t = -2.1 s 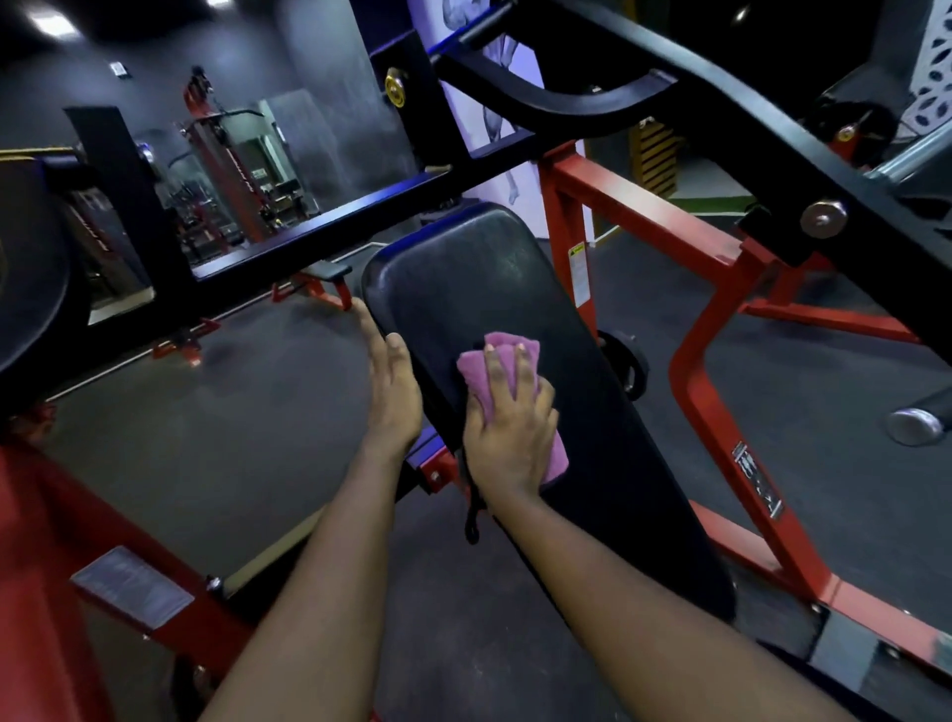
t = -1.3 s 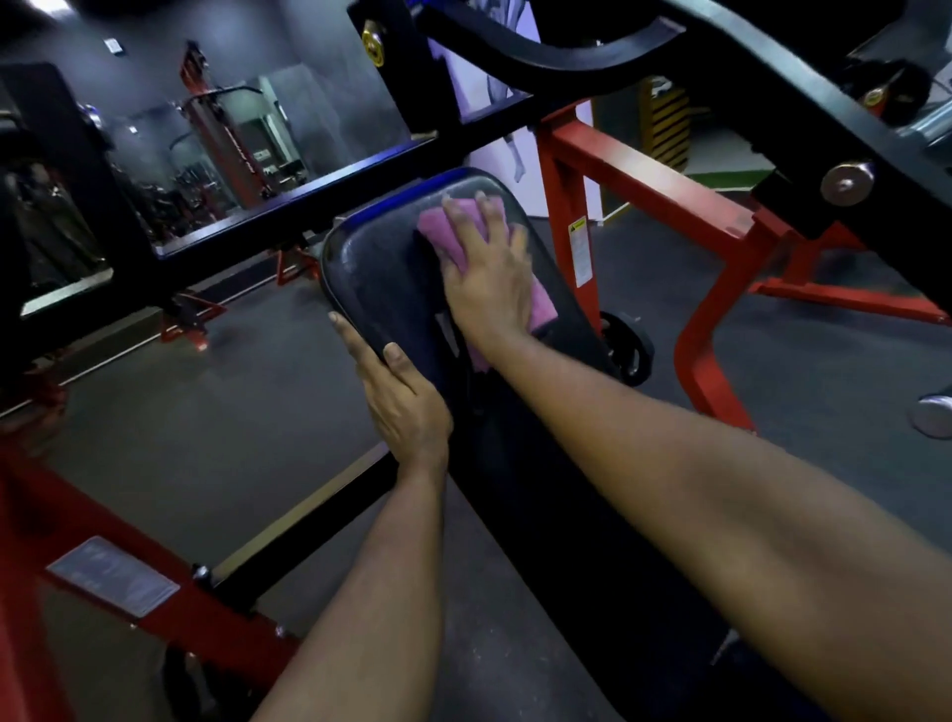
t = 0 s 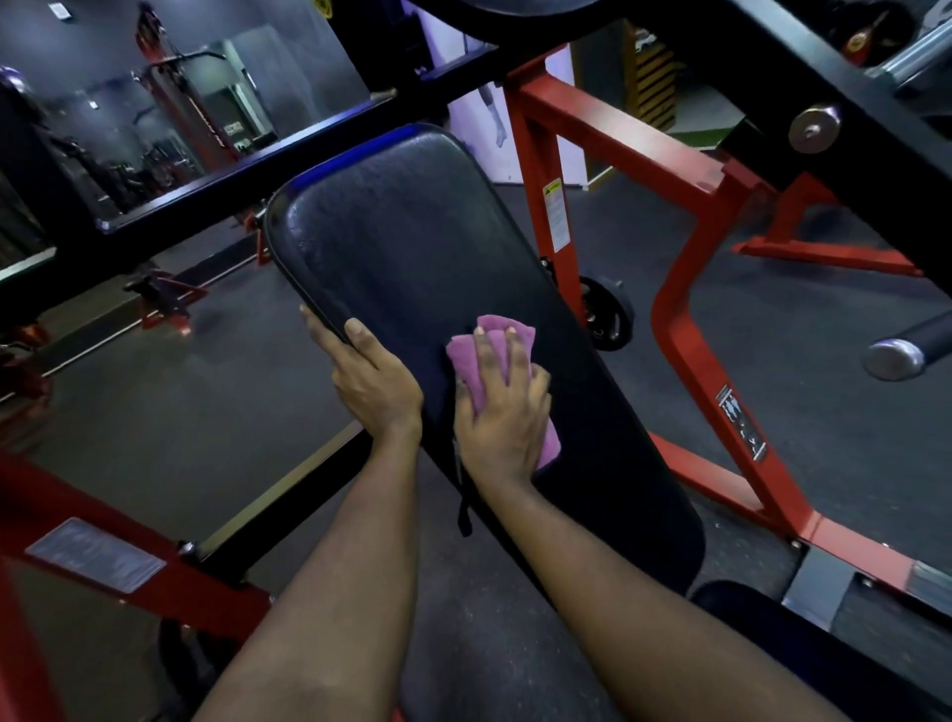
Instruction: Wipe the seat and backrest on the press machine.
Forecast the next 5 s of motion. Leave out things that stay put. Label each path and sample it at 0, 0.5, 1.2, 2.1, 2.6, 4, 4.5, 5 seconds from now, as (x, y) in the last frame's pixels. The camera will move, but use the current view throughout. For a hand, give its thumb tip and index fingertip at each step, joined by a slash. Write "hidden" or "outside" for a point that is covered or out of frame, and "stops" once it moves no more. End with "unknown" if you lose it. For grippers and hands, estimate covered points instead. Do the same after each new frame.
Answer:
pink cleaning cloth: (503, 384) (588, 510) (604, 411) (610, 540) (428, 350) (450, 181) (545, 363) (452, 396)
left hand: (340, 325)/(298, 313) (366, 360)/(327, 345) (366, 359)/(327, 346) (371, 357)/(332, 342) (277, 298)/(271, 269) (261, 229)/(254, 210) (273, 250)/(259, 208) (383, 373)/(398, 278)
right hand: (464, 383)/(487, 328) (554, 504)/(572, 454) (584, 388)/(604, 350) (584, 531)/(600, 488) (391, 356)/(381, 294) (414, 133)/(430, 117) (535, 335)/(547, 295) (384, 346)/(401, 329)

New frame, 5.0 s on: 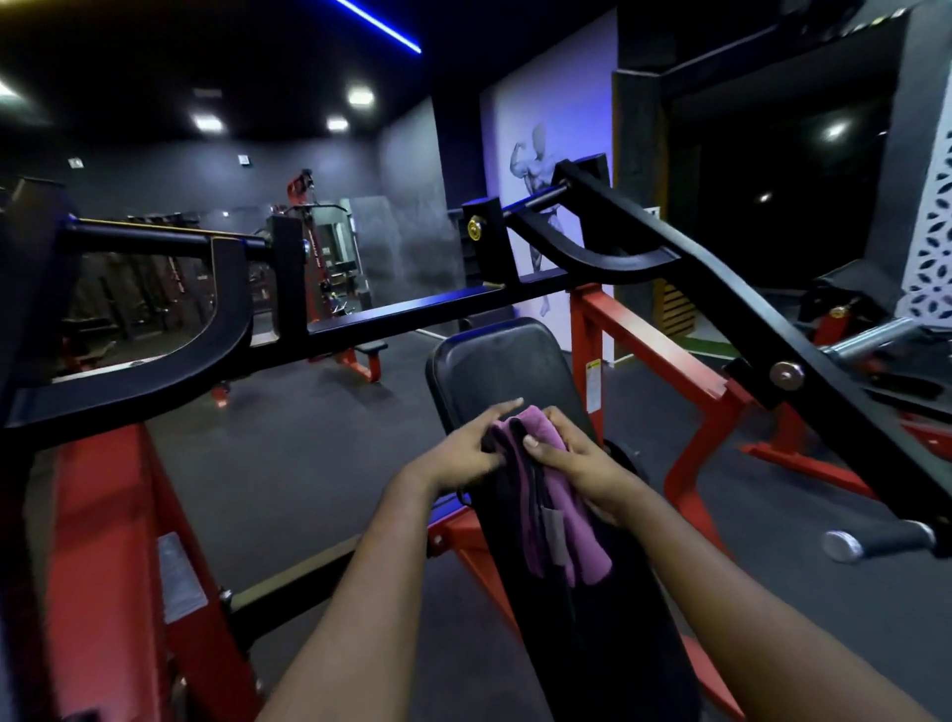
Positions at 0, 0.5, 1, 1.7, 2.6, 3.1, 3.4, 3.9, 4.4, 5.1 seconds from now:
pink cleaning cloth: (547, 484) (527, 525) (551, 480) (567, 509) (630, 560) (673, 671) (660, 611) (697, 719) (671, 676) outside
left hand: (507, 461)/(525, 409) (555, 474)/(515, 455) (497, 452)/(503, 428) (529, 449)/(530, 423) (558, 473)/(562, 444) (599, 550)/(617, 518) stops
right hand: (524, 443)/(523, 438) (544, 502)/(569, 467) (554, 467)/(569, 432) (557, 500)/(572, 465) (619, 548)/(633, 509) (673, 647)/(686, 624) (649, 582)/(662, 560) (711, 702)/(721, 693) (663, 632)/(681, 613) (660, 692)/(683, 676)

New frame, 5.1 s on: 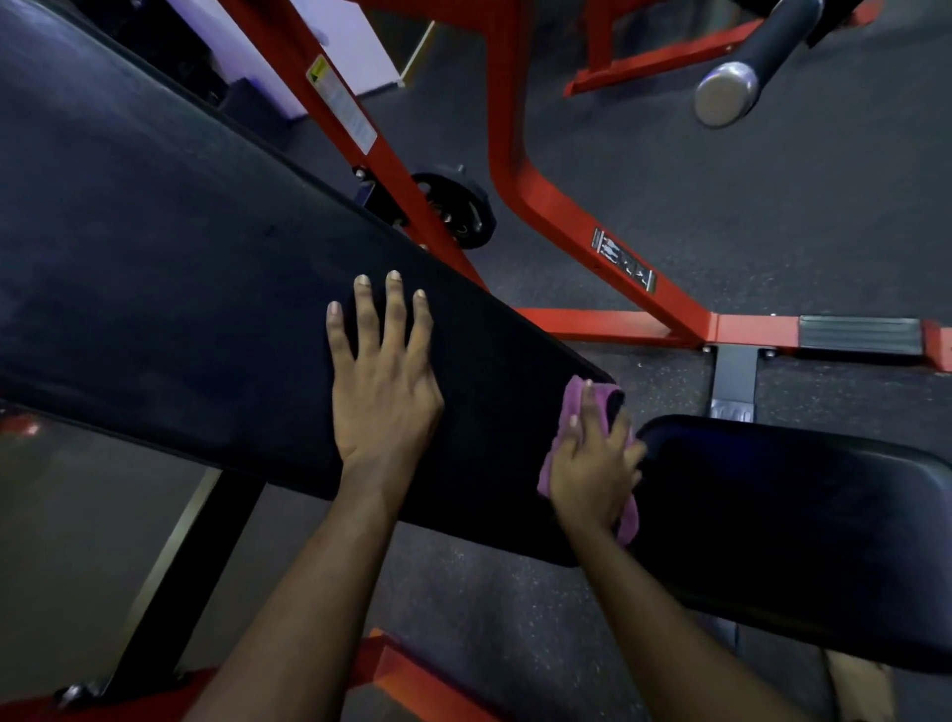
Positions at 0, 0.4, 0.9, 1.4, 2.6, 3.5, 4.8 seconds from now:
pink cleaning cloth: (589, 453) (611, 441) (613, 470) (439, 467) (263, 399) outside (221, 116)
left hand: (418, 349)/(411, 285) (420, 348)/(413, 283) (420, 347)/(414, 286) (265, 392)/(261, 319) outside outside outside
right hand: (576, 425)/(591, 390) (603, 410)/(619, 383) (609, 440)/(623, 412) (405, 445)/(408, 388) (221, 418)/(146, 366) outside (105, 9)/(111, 22)

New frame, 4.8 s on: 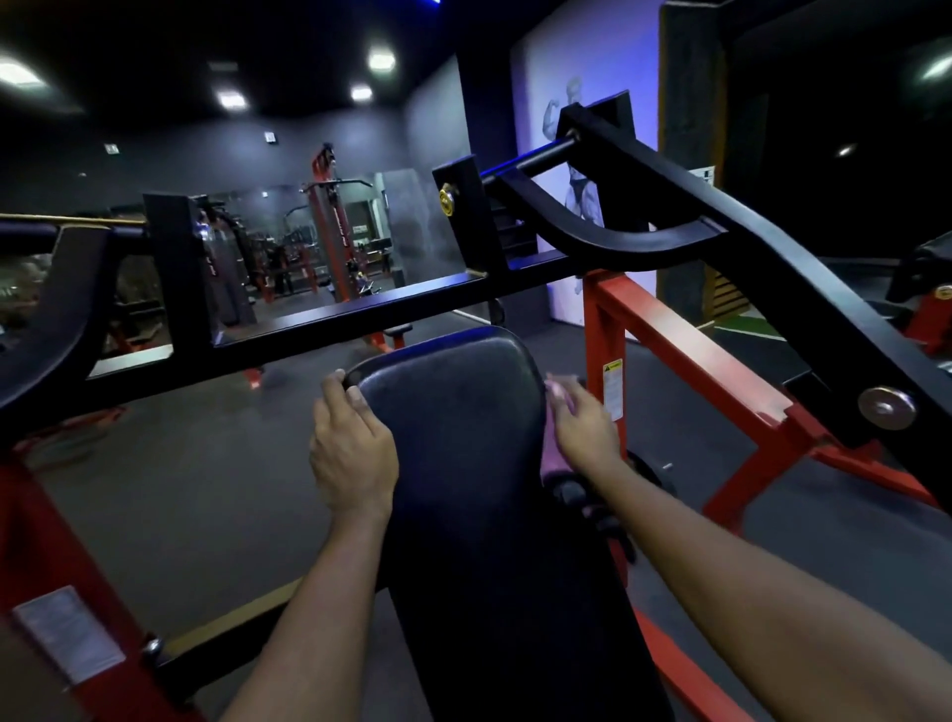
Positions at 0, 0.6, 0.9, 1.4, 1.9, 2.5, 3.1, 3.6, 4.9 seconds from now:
pink cleaning cloth: (565, 447) (601, 525) (620, 525) (631, 607) (609, 553) outside outside outside outside
left hand: (347, 390)/(341, 376) (416, 392)/(407, 367) (541, 419)/(550, 397) (581, 423)/(553, 416) (577, 419)/(548, 415) (627, 507)/(599, 504) (643, 558)/(600, 574) (650, 561)/(608, 569) outside
right hand: (554, 384)/(548, 375) (596, 504)/(585, 476) (610, 471)/(612, 445) (623, 555)/(630, 535) (592, 499)/(588, 483) (672, 681)/(668, 656) outside outside outside

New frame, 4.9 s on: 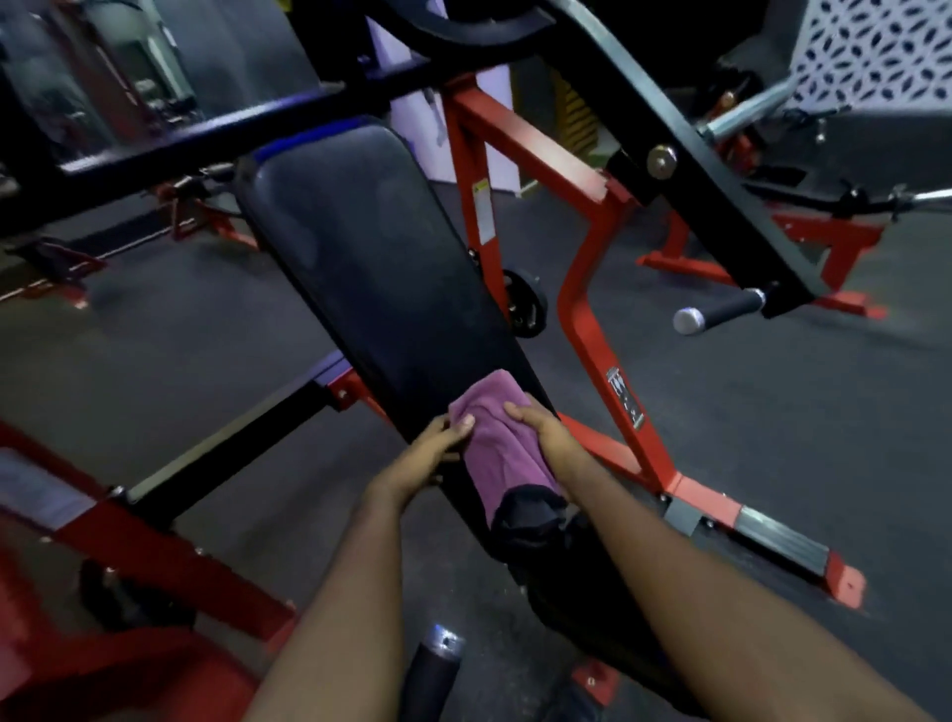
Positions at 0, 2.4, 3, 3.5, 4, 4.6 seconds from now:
pink cleaning cloth: (503, 447) (387, 419) (353, 354) (311, 293) (310, 264) (302, 187)
left hand: (479, 414)/(473, 416) (388, 396)/(360, 408) (339, 312)/(294, 345) (313, 259)/(267, 279) (335, 250)/(278, 255) (323, 174)/(283, 144)
right hand: (499, 410)/(492, 412) (481, 323)/(494, 296) (469, 237)/(455, 255) (472, 242)/(462, 268) (476, 237)/(466, 270) (472, 243)/(462, 270)

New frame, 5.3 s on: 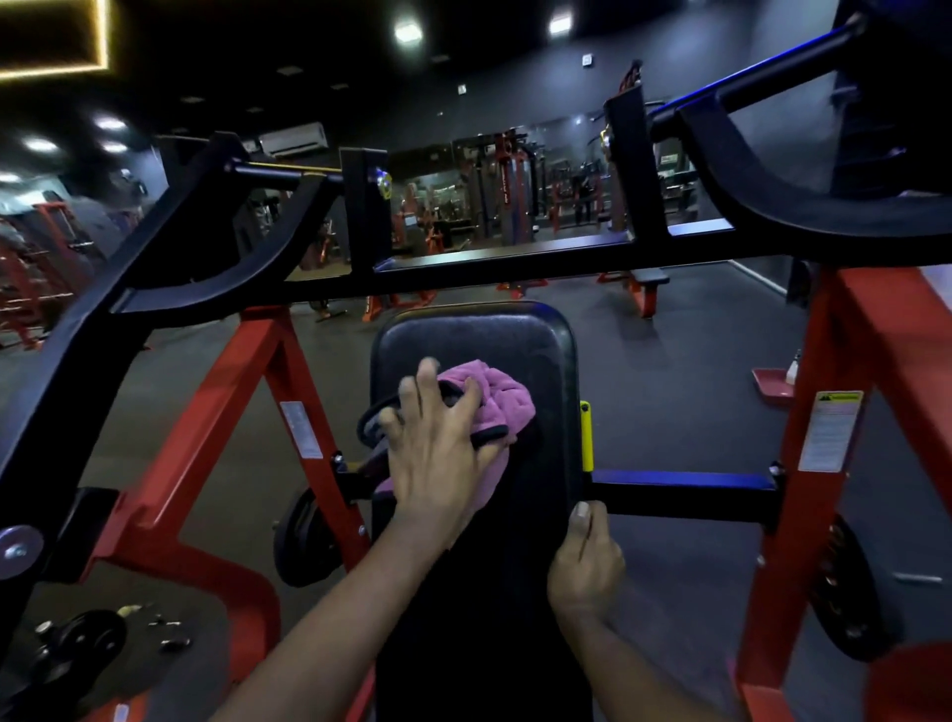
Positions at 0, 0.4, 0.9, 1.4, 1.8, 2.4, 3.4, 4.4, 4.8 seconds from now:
pink cleaning cloth: (464, 420) (486, 395) (521, 392) (555, 357) (561, 357) (497, 304) (382, 352) (456, 316) (468, 329)
left hand: (505, 439)/(470, 382) (531, 385)/(507, 350) (569, 395)/(560, 355) (600, 389)/(608, 368) (612, 392)/(616, 370) (565, 293)/(554, 284) (386, 306)/(387, 303) (523, 285)/(513, 280) (495, 294)/(490, 293)
right hand: (585, 508)/(576, 523) (590, 509)/(580, 520) (589, 509)/(577, 519) (594, 508)/(575, 518) (595, 510)/(576, 517) (593, 511)/(579, 524) (589, 513)/(580, 531) (586, 397)/(574, 409) (586, 397)/(576, 410)

